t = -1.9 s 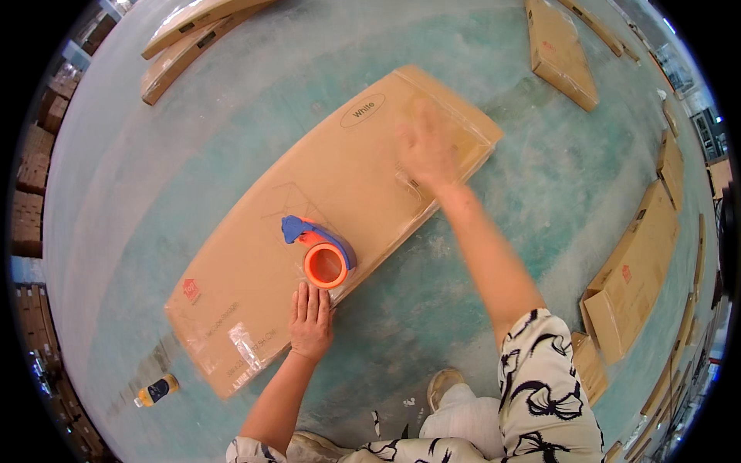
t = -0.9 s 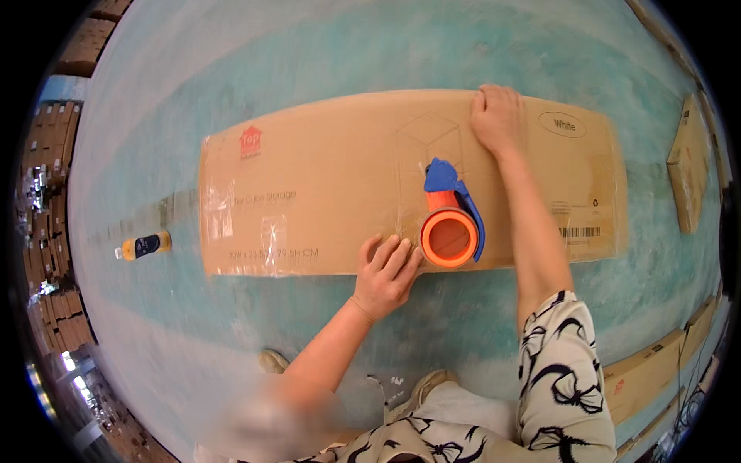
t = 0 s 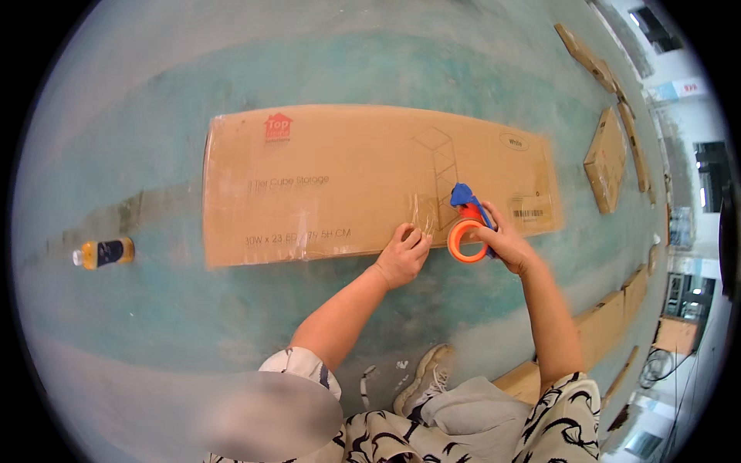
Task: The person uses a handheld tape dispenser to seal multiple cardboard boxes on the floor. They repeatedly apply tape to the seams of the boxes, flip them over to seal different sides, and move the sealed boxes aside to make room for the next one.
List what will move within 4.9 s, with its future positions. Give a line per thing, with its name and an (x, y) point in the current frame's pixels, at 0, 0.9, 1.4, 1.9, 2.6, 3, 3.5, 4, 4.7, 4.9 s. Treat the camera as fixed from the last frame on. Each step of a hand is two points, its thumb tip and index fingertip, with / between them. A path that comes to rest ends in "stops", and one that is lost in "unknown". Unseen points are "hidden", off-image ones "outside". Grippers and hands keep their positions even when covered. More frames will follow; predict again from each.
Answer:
blue and orange tape dispenser: (469, 223) (440, 291) (434, 273) (523, 315) (520, 278) (519, 259) (579, 206) (544, 256) (548, 281) (550, 308)
used-up tape roll core with paper strip: (468, 242) (445, 276) (434, 292) (530, 329) (526, 291) (523, 273) (581, 231) (570, 256) (555, 285) (554, 319)
left hand: (420, 253)/(430, 239) (414, 250)/(416, 248) (420, 249)/(430, 234) (449, 244)/(448, 200) (478, 241)/(483, 223) (493, 240)/(500, 221) (515, 238)/(525, 225) (514, 240)/(524, 231) (532, 228)/(539, 217) (524, 231)/(537, 222)
right hand: (475, 230)/(480, 201) (429, 312)/(449, 282) (428, 274)/(441, 251) (515, 307)/(514, 290) (497, 292)/(510, 268) (507, 255)/(509, 251) (567, 216)/(571, 203) (527, 274)/(532, 260) (535, 277)/(534, 277) (540, 310)/(531, 301)

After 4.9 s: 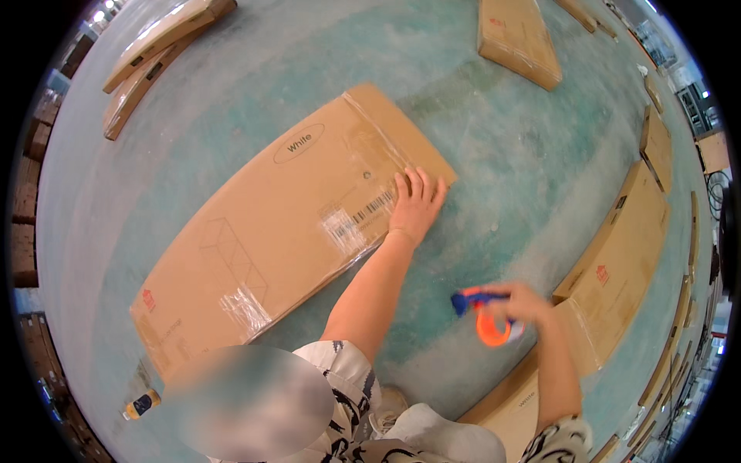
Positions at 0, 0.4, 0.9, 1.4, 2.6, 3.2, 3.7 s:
blue and orange tape dispenser: (484, 313) (456, 366) (282, 384) (164, 349) (214, 382) (179, 409) (210, 383)
used-up tape roll core with paper strip: (498, 326) (459, 384) (298, 399) (177, 366) (225, 397) (189, 422) hidden
left hand: (426, 206)/(436, 183) (373, 260)/(385, 244) (217, 382)/(207, 373) (214, 367)/(204, 357) (214, 369)/(185, 353) (182, 393)/(191, 396) (184, 377)/(183, 374)
right hand: (482, 312)/(477, 296) (460, 371)/(462, 342) (279, 393)/(275, 356) (160, 361)/(163, 329) (204, 388)/(212, 361) (187, 422)/(169, 396) (232, 392)/(202, 386)

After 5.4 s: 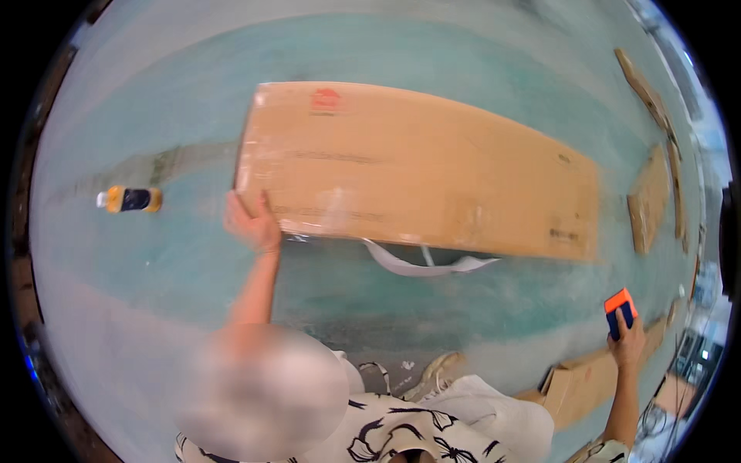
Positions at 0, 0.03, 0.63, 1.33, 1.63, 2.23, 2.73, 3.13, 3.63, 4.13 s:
blue and orange tape dispenser: (621, 314) (623, 313) (387, 277) (388, 259) (387, 256) (419, 274) (400, 284) (444, 305) (465, 371) outside
used-up tape roll core with paper strip: hidden hidden hidden (402, 265) (392, 265) (418, 311) (407, 321) (360, 401) (342, 402) (195, 412)
left hand: (264, 191)/(234, 190) (262, 193)/(233, 192) (374, 251)/(381, 250) (362, 262)/(372, 245) (429, 342)/(435, 324) (406, 284)/(416, 280) (385, 295)/(392, 284) (346, 381)/(355, 374) (323, 397)/(327, 387) (172, 410)/(174, 405)
right hand: (601, 329)/(603, 303) (608, 333)/(613, 305) (403, 312)/(387, 272) (352, 269)/(352, 256) (351, 268)/(350, 248) (415, 291)/(437, 238) (411, 279)/(403, 258) (454, 325)/(460, 290) (479, 380)/(485, 358) outside

